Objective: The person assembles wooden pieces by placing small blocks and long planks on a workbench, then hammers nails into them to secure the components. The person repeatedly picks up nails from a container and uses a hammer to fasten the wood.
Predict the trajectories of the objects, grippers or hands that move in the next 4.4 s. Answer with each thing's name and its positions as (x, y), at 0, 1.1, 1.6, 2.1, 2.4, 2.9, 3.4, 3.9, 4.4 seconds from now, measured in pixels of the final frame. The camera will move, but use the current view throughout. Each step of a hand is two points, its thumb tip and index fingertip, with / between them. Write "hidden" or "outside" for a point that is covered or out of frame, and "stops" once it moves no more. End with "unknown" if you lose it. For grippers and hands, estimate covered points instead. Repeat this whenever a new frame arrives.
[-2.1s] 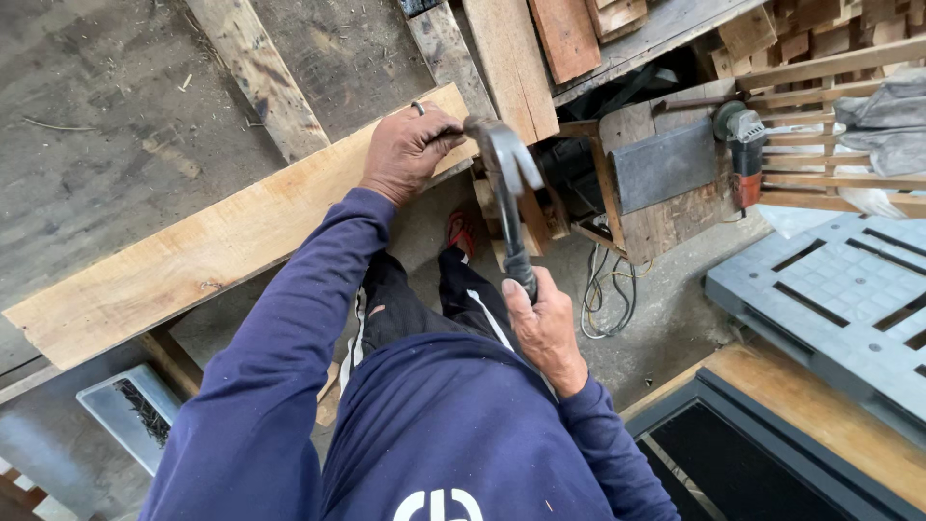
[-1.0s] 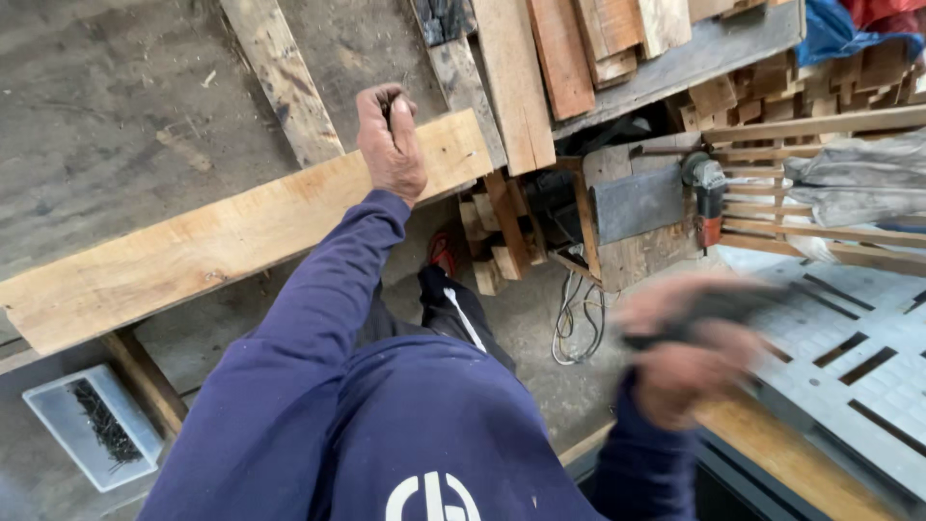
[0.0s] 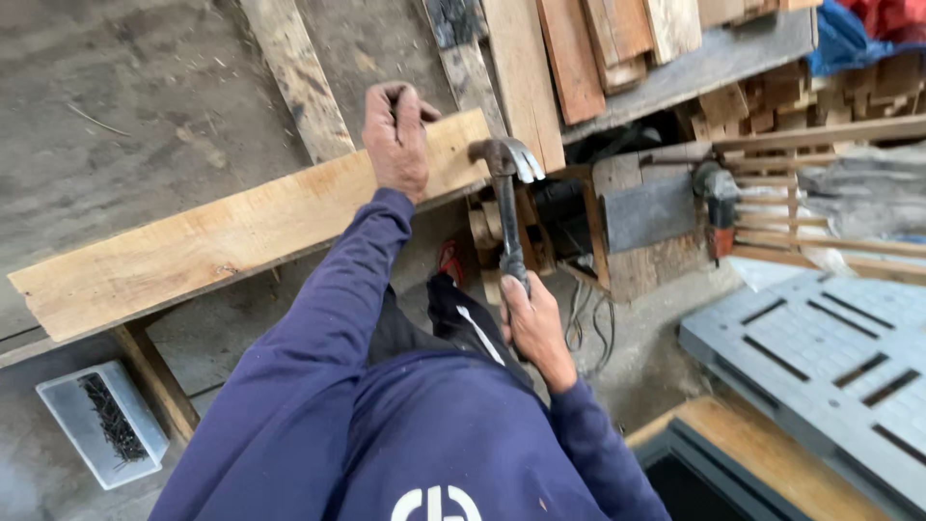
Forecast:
claw hammer with black grip: (508, 210) (498, 224) (489, 205) (520, 198) (775, 414) (857, 309) (479, 204) (409, 134) (225, 92)
handful of nails: (402, 107) (408, 141) (411, 142) (346, 101) (341, 98) (338, 101) (341, 100) (308, 154) (111, 333)
left hand: (411, 91)/(415, 95) (424, 142)/(424, 132) (418, 139)/(425, 107) (346, 103)/(334, 76) (342, 104)/(332, 76) (340, 106)/(329, 78) (343, 109)/(334, 80) (300, 137)/(303, 125) (106, 312)/(87, 320)
right hand: (506, 280)/(505, 295) (495, 289)/(494, 297) (489, 283)/(491, 292) (499, 269)/(495, 278) (794, 456)/(749, 391) outside/(837, 402) (478, 264)/(474, 276) (447, 213)/(459, 209) (297, 102)/(292, 63)

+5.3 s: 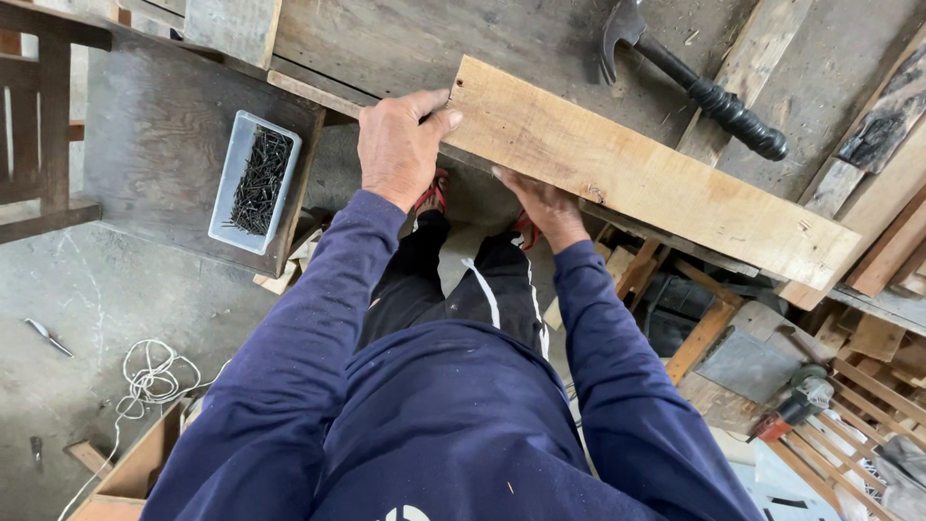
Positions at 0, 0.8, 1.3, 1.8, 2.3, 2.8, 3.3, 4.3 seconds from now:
claw hammer with black grip: (683, 77) (683, 77) (683, 77) (683, 77) (683, 77) (664, 67) (662, 70) (487, 252)
long pale wooden plank: (644, 171) (651, 188) (648, 177) (648, 178) (643, 173) (614, 144) stops
handful of nails: hidden hidden hidden (427, 101) (422, 96) (416, 92) (415, 117) (408, 207)
left hand: (457, 113)/(444, 93) (434, 143)/(480, 54) (474, 105)/(436, 27) (449, 109)/(439, 78) (447, 118)/(401, 66) (427, 87)/(426, 59) (439, 111)/(419, 92) (403, 206)/(404, 183)
right hand: (497, 162)/(482, 138) (492, 165)/(481, 138) (486, 162)/(481, 131) (492, 162)/(482, 136) (502, 201)/(536, 165) (699, 115)/(725, 77) (707, 121)/(729, 88) (503, 306)/(516, 291)

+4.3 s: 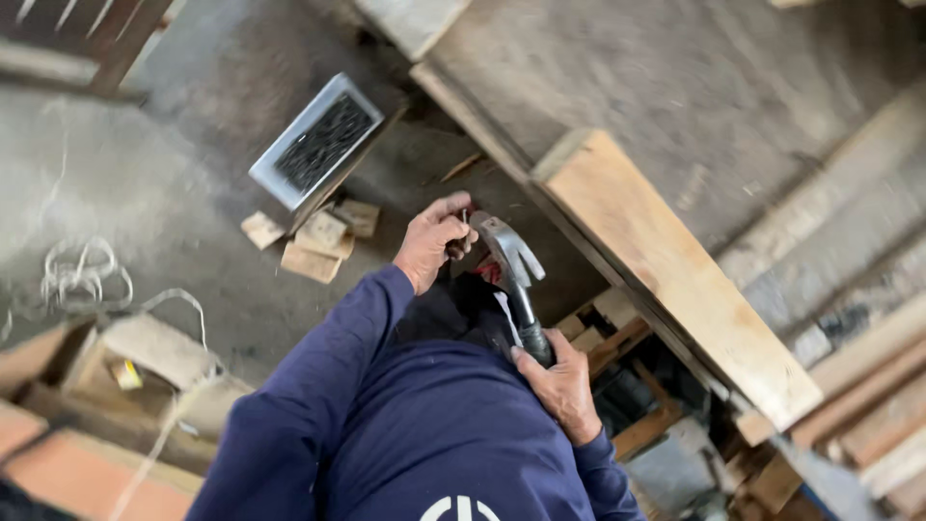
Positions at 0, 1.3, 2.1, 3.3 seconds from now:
claw hammer with black grip: (518, 297) (446, 213) (463, 223) (468, 232)
handful of nails: (463, 229) (326, 139) (329, 138) (321, 152)
left hand: (460, 226)/(467, 207) (334, 129)/(326, 126) (310, 109)/(323, 108) (304, 121)/(308, 120)
right hand: (518, 351)/(531, 341) (444, 255)/(451, 257) (461, 263)/(470, 268) (465, 282)/(470, 279)

